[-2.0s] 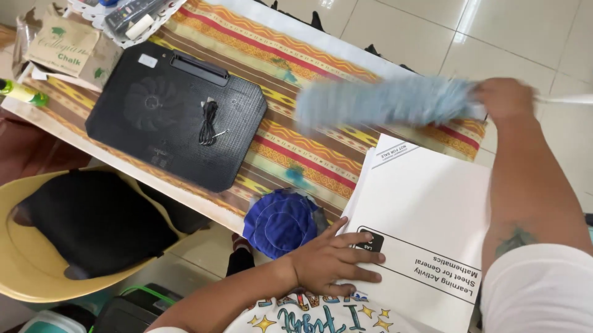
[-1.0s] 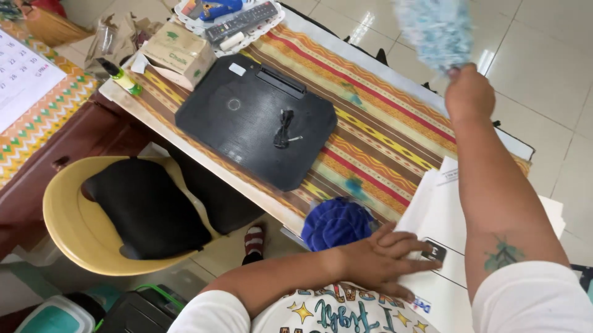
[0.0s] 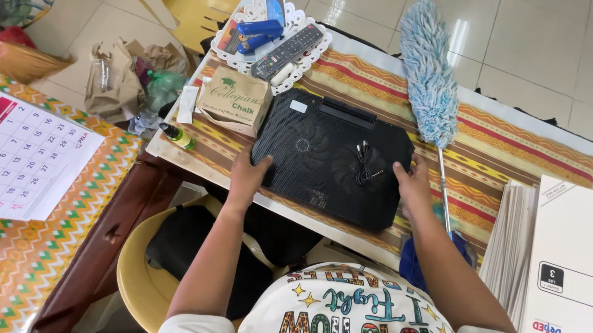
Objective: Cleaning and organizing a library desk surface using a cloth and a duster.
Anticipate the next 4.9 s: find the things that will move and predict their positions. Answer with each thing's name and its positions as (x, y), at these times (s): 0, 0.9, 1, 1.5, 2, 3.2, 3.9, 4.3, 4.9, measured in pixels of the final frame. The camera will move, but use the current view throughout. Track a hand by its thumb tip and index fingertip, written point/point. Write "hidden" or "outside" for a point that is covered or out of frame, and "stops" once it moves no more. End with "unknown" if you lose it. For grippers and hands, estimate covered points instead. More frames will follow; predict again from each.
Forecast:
black laptop cooling pad: (332, 159) (354, 162) (353, 162) (367, 163) stops
white lace-pattern tray with cards: (271, 43) (271, 43) (271, 43) (271, 43) (267, 37) (325, 58) (327, 188) stops
blue stapler: (258, 34) (258, 34) (258, 34) (258, 34) (258, 34) (258, 34) (329, 162) (338, 159) (361, 190)
left hand: (270, 158)/(253, 144) (293, 166)/(275, 145) (289, 165)/(275, 146) (293, 105)/(289, 98) (271, 76)/(285, 79) (291, 113)/(289, 101) (276, 220)/(279, 211) (275, 214)/(261, 190) (324, 174)/(335, 165)
right hand: (396, 163)/(413, 153) (417, 171)/(432, 162) (416, 172)/(433, 162) (390, 168)/(402, 150) (377, 189)/(373, 181) (396, 168)/(398, 157) (338, 193)/(350, 166) (337, 189)/(349, 179) (363, 218)/(378, 203)

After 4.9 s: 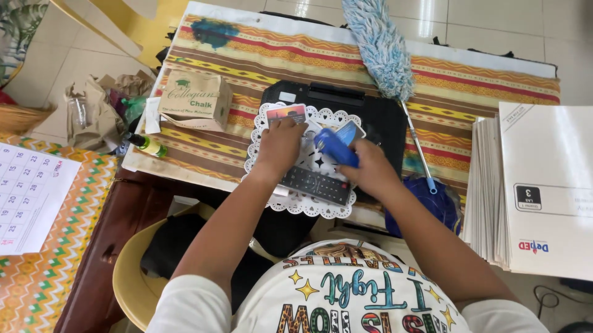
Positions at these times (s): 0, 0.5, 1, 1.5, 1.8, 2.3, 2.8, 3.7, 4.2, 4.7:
white lace-pattern tray with cards: (304, 159) (304, 159) (304, 159) (304, 159) (304, 159) (304, 159) (304, 159) (304, 159) (307, 156) (319, 155)
blue stapler: (336, 148) (423, 139) (426, 134) (433, 136) stops
black remote control: (310, 183) (310, 183) (310, 183) (310, 183) (320, 182) (309, 158) (478, 128) (471, 139) stops
small white tube: (280, 191) (280, 191) (280, 191) (280, 191) (310, 187) (364, 179) (426, 169) (431, 157) stops
blue and gray round cloth: (426, 205) (426, 205) (426, 205) (426, 205) (426, 205) (426, 205) (426, 205) (428, 214) (346, 108) (294, 119)
left hand: (294, 139)/(303, 127) (316, 119)/(315, 112) (424, 138)/(419, 135) (398, 149)/(396, 132) (299, 176)/(294, 167) (301, 198)/(276, 168) (431, 183)/(434, 145) (417, 189)/(415, 166) (268, 171)/(247, 159) (269, 182)/(269, 170)
right hand: (341, 170)/(352, 152) (417, 145)/(424, 144) (426, 147)/(445, 137) (416, 175)/(419, 164) (346, 194)/(345, 170) (333, 186)/(334, 154) (465, 155)/(493, 139) (438, 213)/(442, 194) (362, 137)/(366, 118) (298, 145)/(286, 128)

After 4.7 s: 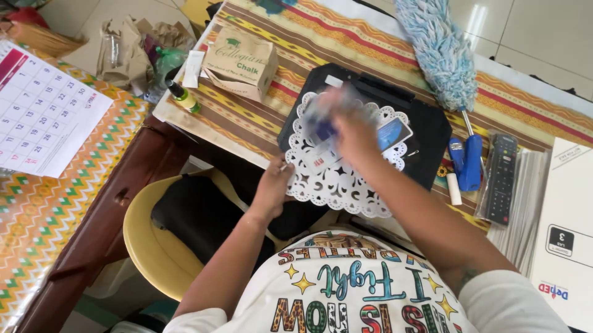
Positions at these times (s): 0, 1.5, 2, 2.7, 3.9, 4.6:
white lace-pattern tray with cards: (346, 155) (337, 154) (340, 155) (344, 170) outside (331, 177)
blue and gray round cloth: (335, 113) (323, 100) (387, 126) (431, 193) hidden (518, 294)
left hand: (293, 168)/(296, 156) (299, 178)/(288, 154) (300, 140)/(277, 119) (328, 140)/(334, 121) outside (305, 213)/(298, 185)
right hand: (334, 139)/(329, 120) (342, 130)/(325, 109) (388, 131)/(396, 108) (434, 198)/(449, 176) outside (513, 291)/(499, 247)

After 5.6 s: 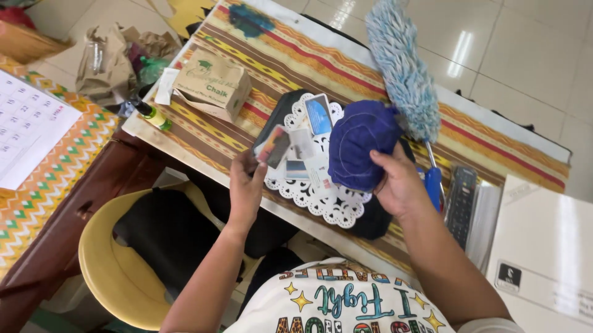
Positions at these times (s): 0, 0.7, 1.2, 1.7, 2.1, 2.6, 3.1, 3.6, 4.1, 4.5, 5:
white lace-pattern tray with cards: (320, 162) (359, 151) stops
blue and gray round cloth: (363, 145) (289, 48) outside outside (310, 31) (299, 57) (282, 64) outside outside (299, 50) (291, 73)
brown Collegian chalk box: (212, 84) (212, 84) (212, 84) (212, 84) (212, 84) (212, 84) (247, 74) outside (278, 4) stops
pair of white sachets: (167, 86) (167, 86) (167, 86) (167, 86) (167, 86) (167, 86) (167, 86) (167, 86) (167, 86) (167, 86) (225, 49)
left hand: (265, 165)/(250, 152) (291, 154)/(290, 121) (298, 158)/(292, 132) (296, 147)/(293, 124) (292, 147)/(289, 125) (255, 124)/(236, 118) (243, 81)/(209, 74) outside (242, 30)/(208, 11) (237, 78)/(208, 49) (225, 73)/(223, 65)
right hand: (371, 154)/(372, 129) (304, 44)/(289, 37) outside (287, 9)/(270, 2) (346, 26)/(333, 18) (311, 59)/(309, 41) (290, 71)/(287, 61) outside outside (313, 52)/(315, 39) (305, 75)/(305, 67)

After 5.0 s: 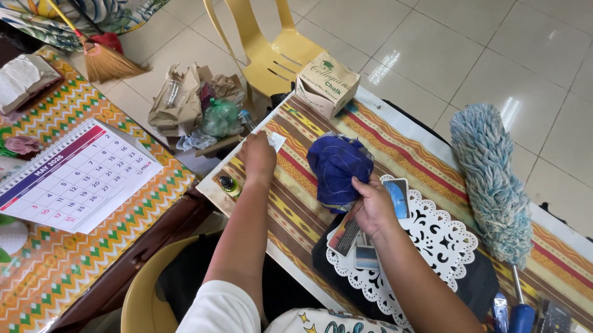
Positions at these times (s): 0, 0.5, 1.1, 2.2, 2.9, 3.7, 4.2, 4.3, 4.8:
blue and gray round cloth: (340, 170) (339, 171) (339, 168) (346, 174) (325, 137) (254, 93) (223, 81) (202, 156) (251, 85)
pair of white sachets: (275, 142) (285, 150) (294, 156) (335, 85) (323, 69) stops
small yellow-green spray bottle: (229, 185) (229, 185) (229, 185) (229, 185) (216, 190) (199, 196) (171, 210) (171, 210) (178, 215)
left hand: (267, 148)/(266, 139) (277, 154)/(271, 144) (283, 166)/(281, 158) (320, 77)/(325, 81) (273, 149)/(247, 102) (208, 197)/(190, 182) (179, 208)/(158, 195) (181, 208)/(162, 194) (190, 216)/(169, 202)
right hand: (355, 178)/(355, 165) (351, 177)/(352, 163) (351, 175)/(353, 163) (355, 183)/(354, 171) (339, 146)/(336, 142) (240, 110)/(230, 103) (219, 116)/(213, 109) (208, 131)/(202, 125) (247, 133)/(233, 126)

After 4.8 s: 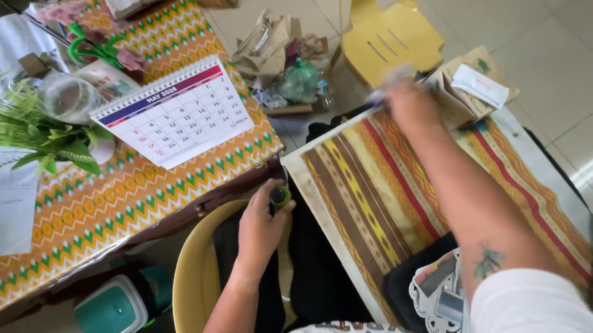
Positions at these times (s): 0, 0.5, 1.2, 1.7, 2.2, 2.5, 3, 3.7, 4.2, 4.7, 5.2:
white lace-pattern tray with cards: (445, 296) (445, 296) (445, 296) (445, 296) (445, 296) (445, 296) (445, 296) (445, 296) (445, 296) (455, 288) (434, 254)
blue and gray round cloth: (397, 85) (356, 83) (343, 262) (335, 244) (355, 332) outside outside (354, 305) outside outside outside
small yellow-green spray bottle: (279, 196) (297, 205) (318, 180) (326, 177) (321, 158) stops
left hand: (292, 203)/(278, 181) (308, 215)/(295, 192) (329, 198)/(321, 174) (334, 206)/(313, 165) (305, 294)/(290, 273) outside outside outside (370, 283)/(379, 257) (409, 306)/(402, 279) (368, 271)/(375, 249)
right hand: (366, 134)/(353, 120) (369, 123)/(361, 101) (366, 259)/(359, 254) (318, 259)/(308, 242) outside outside outside outside/(347, 318) outside outside outside

